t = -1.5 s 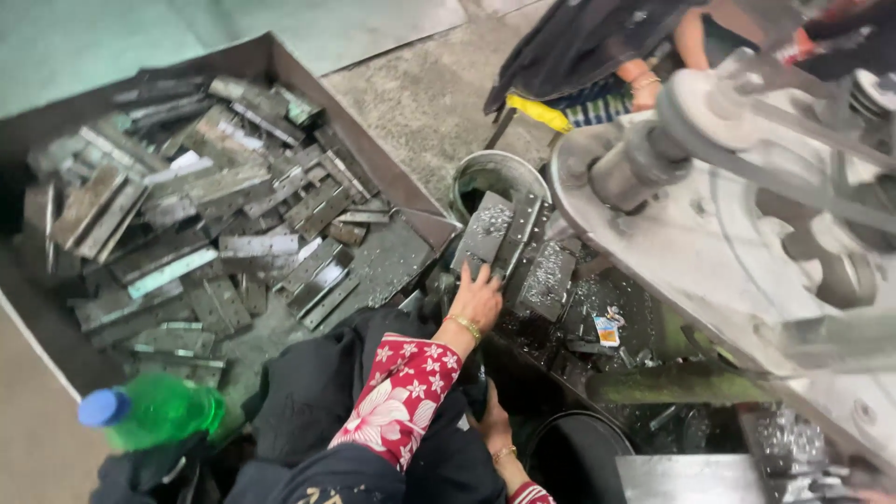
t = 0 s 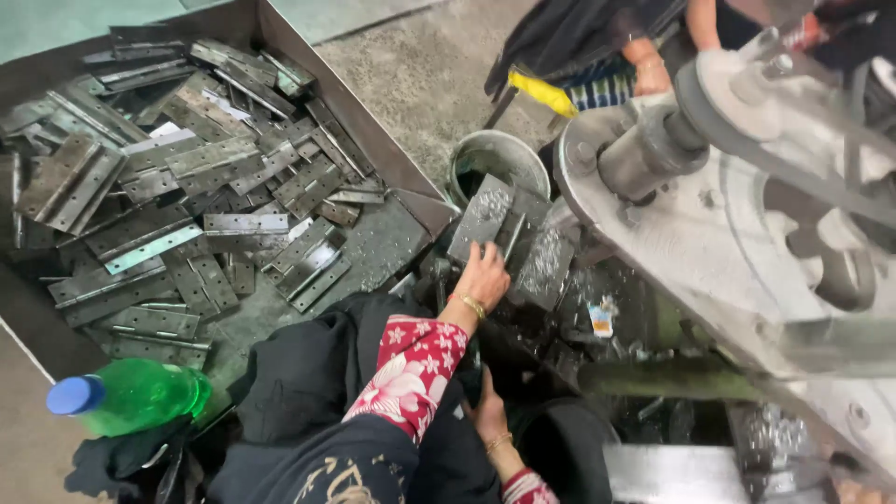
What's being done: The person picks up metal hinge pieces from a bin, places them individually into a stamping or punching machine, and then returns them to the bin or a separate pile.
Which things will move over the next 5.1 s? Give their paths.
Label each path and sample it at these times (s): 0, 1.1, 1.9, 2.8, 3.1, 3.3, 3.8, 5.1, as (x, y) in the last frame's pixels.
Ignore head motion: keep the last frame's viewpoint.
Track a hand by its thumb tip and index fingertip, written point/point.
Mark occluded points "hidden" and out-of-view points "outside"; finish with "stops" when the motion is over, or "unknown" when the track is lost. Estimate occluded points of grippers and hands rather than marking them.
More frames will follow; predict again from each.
steel hinge: (512, 238) (518, 228) (523, 211) (497, 259) (493, 246) (514, 291) (520, 278) (514, 246)
dark machine lever handle: (473, 375) (475, 374) (472, 371) (479, 358) (485, 357) (483, 357) hidden (489, 371)
left hand: (499, 280)/(495, 272) (504, 273)/(497, 266) (505, 252)/(504, 241) (483, 307)/(483, 292) (496, 314)/(495, 300) (502, 305)/(502, 293) (478, 249)/(485, 236) (498, 283)/(494, 276)
right hand: (464, 403)/(487, 367) (459, 395)/(486, 365) (461, 393)/(487, 361) (476, 385)/(498, 351) (483, 371)/(500, 349) (513, 342)/(528, 321) (539, 312)/(553, 304) (480, 390)/(502, 356)

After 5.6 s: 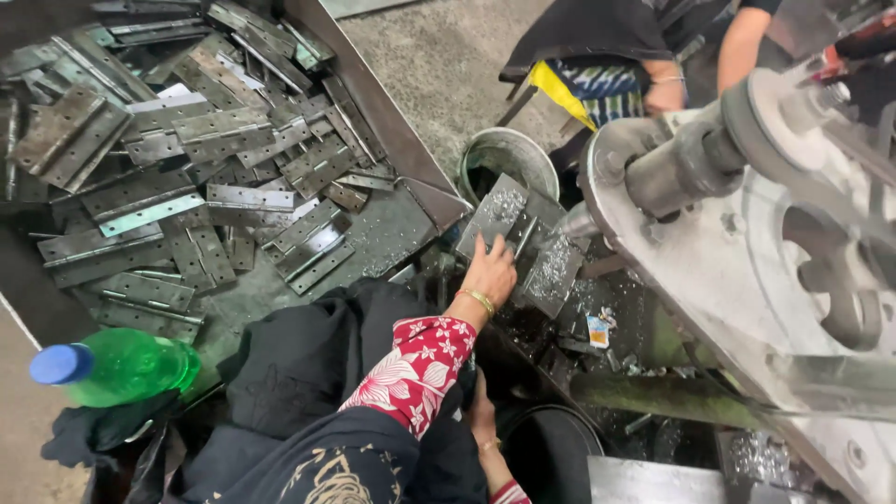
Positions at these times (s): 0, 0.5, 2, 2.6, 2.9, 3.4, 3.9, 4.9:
steel hinge: (524, 239) (527, 228) (531, 214) stops
steel hinge: (309, 246) (309, 246) (314, 231) (356, 218) (481, 248) (509, 268) (513, 251) (509, 249)
dark machine lever handle: (468, 381) (460, 382) (478, 356) (474, 360) (476, 363) stops
left hand: (507, 279)/(505, 270) (509, 267)/(508, 258) (302, 264)/(303, 253) (340, 223)/(340, 194) (461, 240)/(467, 213) (485, 300)/(486, 286) (504, 284)/(501, 273) (492, 287)/(493, 276)
right hand: (452, 397)/(480, 366) (448, 399)/(476, 364) (468, 378)/(492, 350) (463, 381)/(484, 349) (465, 384)/(485, 352) (465, 388)/(490, 355) (468, 386)/(493, 351) (459, 386)/(486, 353)

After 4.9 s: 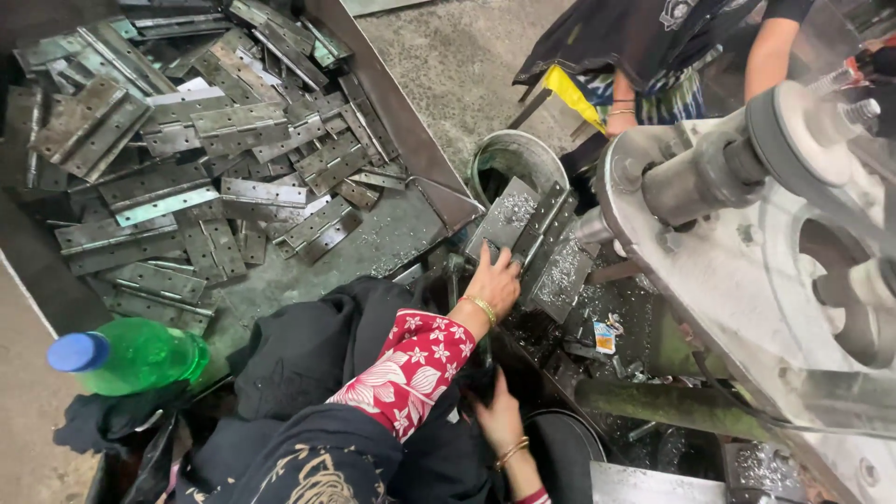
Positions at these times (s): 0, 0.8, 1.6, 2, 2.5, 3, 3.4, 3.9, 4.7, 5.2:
steel hinge: (526, 256) (533, 244) (544, 232) (548, 233) (548, 225) (552, 227) (534, 251) (524, 277) (536, 296) (523, 264)
left hand: (508, 294)/(508, 283) (518, 280)/(514, 272) (528, 273)/(524, 264) (527, 275)/(526, 262) (528, 265)/(524, 251) (531, 265)/(531, 248) (512, 294)/(505, 284) (501, 326)/(500, 313) (498, 273)/(508, 254) (501, 303)/(503, 291)
right hand: (471, 392)/(498, 360) (456, 397)/(487, 368) (474, 398)/(500, 362) (469, 399)/(496, 364) (491, 389)/(512, 356) (464, 399)/(493, 366) (486, 390)/(507, 356) (481, 388)/(503, 358) (547, 328)/(561, 309) (505, 361)/(525, 324)

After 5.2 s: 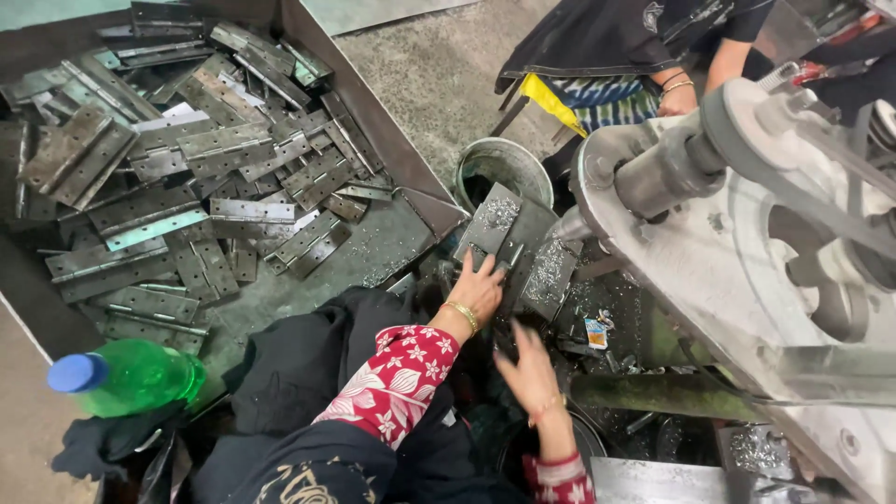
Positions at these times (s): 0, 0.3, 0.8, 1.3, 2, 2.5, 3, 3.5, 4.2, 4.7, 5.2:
steel hinge: (510, 262) (512, 262) (514, 255) (520, 252) (526, 240) (529, 231) (539, 223) (528, 224) stops
steel hinge: (304, 241) (304, 241) (304, 241) (304, 241) (304, 241) (304, 241) (304, 241) (304, 241) (310, 229) (309, 236) (526, 282)
dark machine lever handle: (486, 378) (476, 378) (486, 366) (486, 372) (489, 369) (474, 382) (473, 387) (480, 354) (484, 360) stops
left hand: (490, 302)/(492, 289) (493, 298)/(493, 286) (497, 291)/(497, 281) (503, 287)/(500, 278) (513, 274)/(508, 267) (514, 281)/(510, 269) (519, 265)/(517, 250) (466, 238)/(472, 217) (306, 263)/(304, 244) (298, 248)/(285, 225) (490, 302)/(510, 293)
right hand: (498, 357)/(515, 321) (461, 398)/(492, 362) (482, 389)/(503, 352) (477, 392)/(503, 358) (485, 394)/(507, 358) (464, 399)/(489, 364) (460, 396)/(485, 362) (477, 374)/(495, 342) (479, 379)/(496, 347) (472, 386)/(496, 351) (472, 387)/(496, 352)

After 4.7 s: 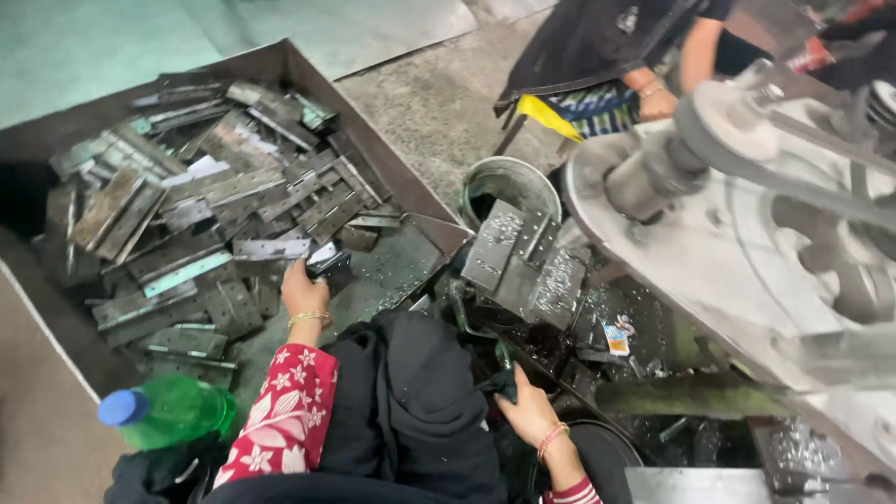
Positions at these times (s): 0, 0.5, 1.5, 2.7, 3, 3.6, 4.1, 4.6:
steel hinge: (329, 266) (529, 286) (527, 274) (528, 247) (536, 246) (533, 225) (536, 235) (509, 288)
dark machine lever handle: (503, 372) (510, 375) (492, 396) (502, 375) (492, 391) (491, 381) (502, 370) (501, 380)
left hand: (321, 279)/(308, 258) (504, 312)/(522, 301) (506, 307)/(506, 295) (518, 284)/(517, 274) (522, 280)/(520, 271) (523, 263)/(519, 254) (524, 270)/(520, 260) (497, 331)/(491, 322)
right hand: (497, 397)/(518, 361) (497, 399)/(518, 362) (477, 413)/(503, 376) (503, 400)/(520, 363) (483, 411)/(506, 376) (483, 403)/(506, 366) (507, 397)/(524, 363) (498, 401)/(513, 362)

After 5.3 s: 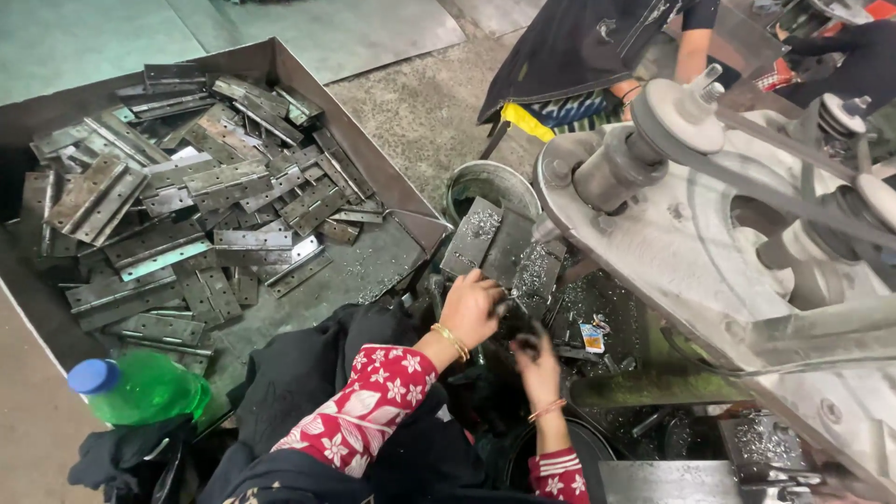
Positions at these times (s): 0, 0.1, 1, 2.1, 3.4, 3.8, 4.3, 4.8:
steel hinge: (515, 316) (525, 311) (498, 265) (505, 252) (510, 244) (516, 238) (513, 230) (515, 225)
dark machine lever handle: (480, 364) (480, 364) (479, 368) (472, 379) (465, 395) (477, 379) (472, 388) (469, 390)
left hand: (502, 310)/(500, 301) (508, 297)/(506, 290) (484, 300)/(483, 291) (494, 292)/(491, 281) (498, 283)/(496, 275) (500, 287)/(498, 276) (500, 278)/(497, 265) (502, 270)/(499, 260)
right hand: (513, 343)/(529, 321) (532, 333)/(543, 320) (477, 389)/(498, 353) (466, 405)/(489, 367) (454, 410)/(475, 373) (474, 401)/(492, 362) (464, 409)/(485, 373) (460, 405)/(483, 371)

